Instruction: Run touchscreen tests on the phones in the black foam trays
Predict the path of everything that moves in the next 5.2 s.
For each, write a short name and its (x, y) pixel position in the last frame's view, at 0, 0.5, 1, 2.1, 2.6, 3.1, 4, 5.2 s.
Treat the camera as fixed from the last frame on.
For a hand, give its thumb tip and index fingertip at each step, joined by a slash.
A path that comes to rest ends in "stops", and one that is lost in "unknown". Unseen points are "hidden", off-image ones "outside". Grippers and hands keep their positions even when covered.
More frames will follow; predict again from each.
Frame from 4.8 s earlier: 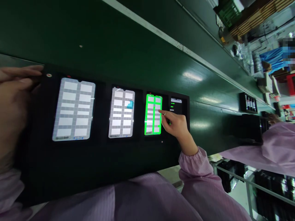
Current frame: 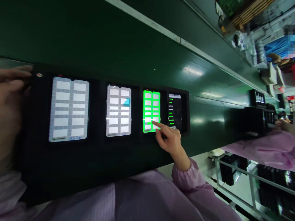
right hand: (157, 128)/(155, 135) (153, 121)/(156, 133) (123, 93)/(122, 92) (104, 133)/(109, 135) (102, 146)/(111, 149) (119, 139)/(122, 148) (128, 109)/(128, 115) (119, 97)/(115, 95)

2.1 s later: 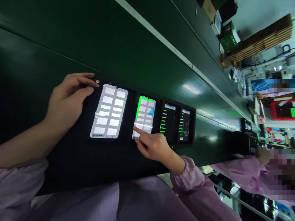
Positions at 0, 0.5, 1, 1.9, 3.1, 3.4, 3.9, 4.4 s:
right hand: (136, 139)/(135, 140) (135, 149)/(137, 153) (147, 146)/(146, 153) (156, 122)/(152, 125) (150, 110)/(145, 107) (148, 134)/(145, 136) (145, 142)/(143, 147) (137, 139)/(135, 141)

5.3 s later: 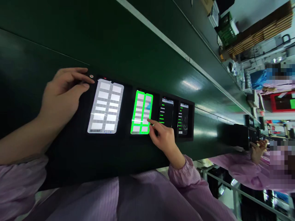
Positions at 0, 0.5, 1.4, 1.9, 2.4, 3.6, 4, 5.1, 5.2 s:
left hand: (91, 85)/(92, 81) (90, 87)/(93, 82) (90, 86)/(93, 82) (92, 86)/(95, 83) (93, 85)/(97, 86) (91, 86)/(102, 92) stops
right hand: (150, 125)/(146, 128) (134, 120)/(131, 118) (142, 113)/(139, 110) (139, 106)/(136, 102) (156, 107)/(154, 112) (118, 119)/(119, 119) (113, 146)/(120, 146) (127, 114)/(127, 116) (128, 108)/(128, 110)

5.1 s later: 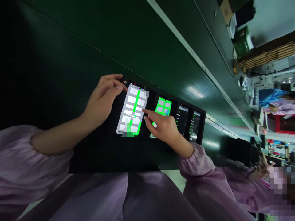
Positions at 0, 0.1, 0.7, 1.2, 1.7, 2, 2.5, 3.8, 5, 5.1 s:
left hand: (119, 87)/(125, 91) (119, 87)/(126, 91) (122, 87)/(127, 91) (116, 83)/(127, 90) (114, 83)/(127, 91) (113, 81)/(126, 91) (115, 83)/(127, 90) (116, 82)/(126, 91) stops
right hand: (145, 117)/(143, 118) (147, 111)/(144, 112) (144, 97)/(140, 94) (130, 91)/(129, 91) (122, 128)/(124, 125) (118, 145)/(122, 142) (126, 147)/(128, 146) (121, 137)/(121, 133) (144, 121)/(143, 123) (141, 119)/(140, 121)

